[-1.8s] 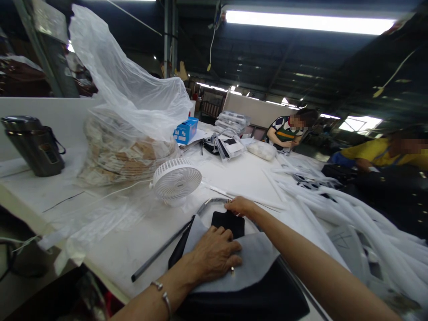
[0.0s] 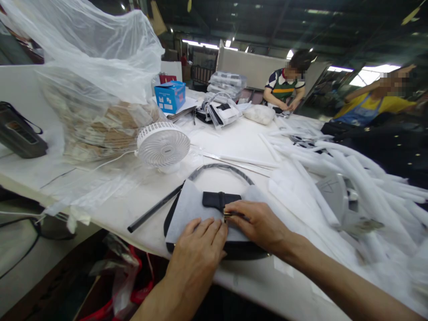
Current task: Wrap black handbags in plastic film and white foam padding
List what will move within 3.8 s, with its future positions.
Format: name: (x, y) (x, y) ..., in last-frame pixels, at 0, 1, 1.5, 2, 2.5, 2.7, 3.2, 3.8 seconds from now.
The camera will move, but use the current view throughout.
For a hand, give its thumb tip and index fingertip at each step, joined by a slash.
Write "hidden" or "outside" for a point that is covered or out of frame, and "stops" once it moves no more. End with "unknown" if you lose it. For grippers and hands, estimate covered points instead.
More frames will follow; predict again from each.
left hand: (223, 244)/(227, 226) (218, 219)/(220, 226) (226, 255)/(228, 225) (223, 251)/(223, 231) (224, 246)/(222, 232) (223, 247)/(221, 232) (222, 249)/(224, 233) (222, 250)/(220, 238)
right hand: (231, 216)/(224, 213) (231, 201)/(226, 200) (231, 205)/(226, 203) (228, 222)/(221, 220) (226, 223)/(220, 227) (228, 226)/(220, 226) (228, 223)/(227, 230) (221, 226)/(224, 230)

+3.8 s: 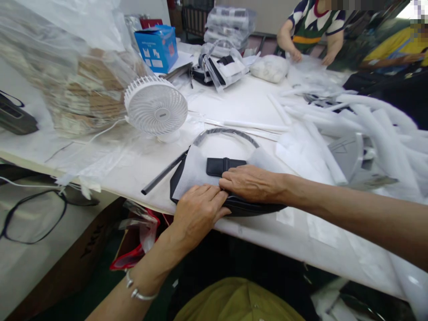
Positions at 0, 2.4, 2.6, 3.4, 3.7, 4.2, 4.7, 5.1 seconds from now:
black handbag with white protective sheet: (224, 184) hidden hidden (220, 183) (231, 189) (229, 180) (230, 177) (240, 193)

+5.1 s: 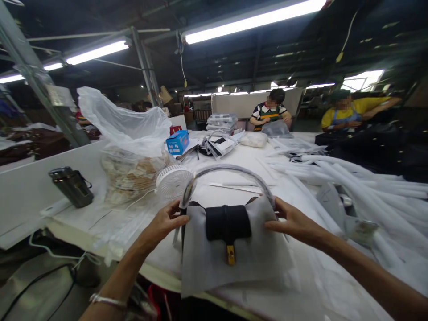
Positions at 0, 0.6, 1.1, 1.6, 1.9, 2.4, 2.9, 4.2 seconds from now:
black handbag with white protective sheet: (229, 243) (232, 259) (233, 259) (232, 256) (233, 257) (231, 250) (231, 245) (228, 239)
left hand: (189, 213)/(191, 199) (195, 219)/(193, 218) (191, 213)/(187, 215) (191, 208)/(187, 210) (196, 226)/(181, 204) (193, 251)/(185, 224) (193, 256)/(188, 230) (196, 247)/(189, 228)
right hand: (265, 222)/(258, 197) (265, 223)/(262, 212) (268, 213)/(269, 212) (267, 206)/(266, 209) (274, 226)/(269, 213) (272, 236)/(265, 222) (271, 237)/(265, 231) (267, 238)/(262, 221)

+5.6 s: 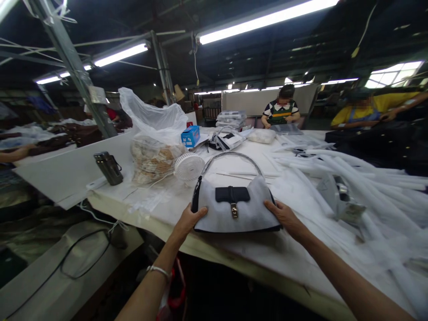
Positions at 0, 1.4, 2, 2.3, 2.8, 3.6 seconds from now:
left hand: (207, 208)/(202, 204) (207, 198)/(204, 204) (207, 194)/(205, 187) (224, 219)/(229, 192) (221, 211)/(231, 200) (216, 216)/(229, 207)
right hand: (265, 201)/(263, 207) (263, 194)/(260, 205) (266, 187)/(269, 179) (243, 216)/(234, 190) (244, 212)/(233, 201) (242, 214)/(233, 208)

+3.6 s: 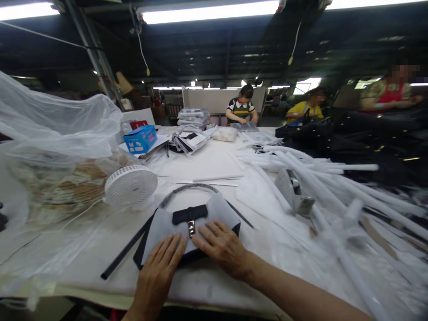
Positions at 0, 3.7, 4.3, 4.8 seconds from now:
white rectangular foam strip: hidden outside outside (217, 214)
right hand: (204, 244)/(194, 238) outside (371, 320)/(340, 297) (237, 238)/(224, 219)

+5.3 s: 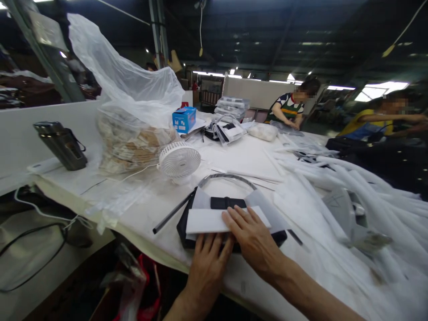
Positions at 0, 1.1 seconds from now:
left hand: (227, 254)/(233, 235) (217, 236)/(223, 221)
right hand: (240, 228)/(223, 215) (237, 246)/(235, 215)

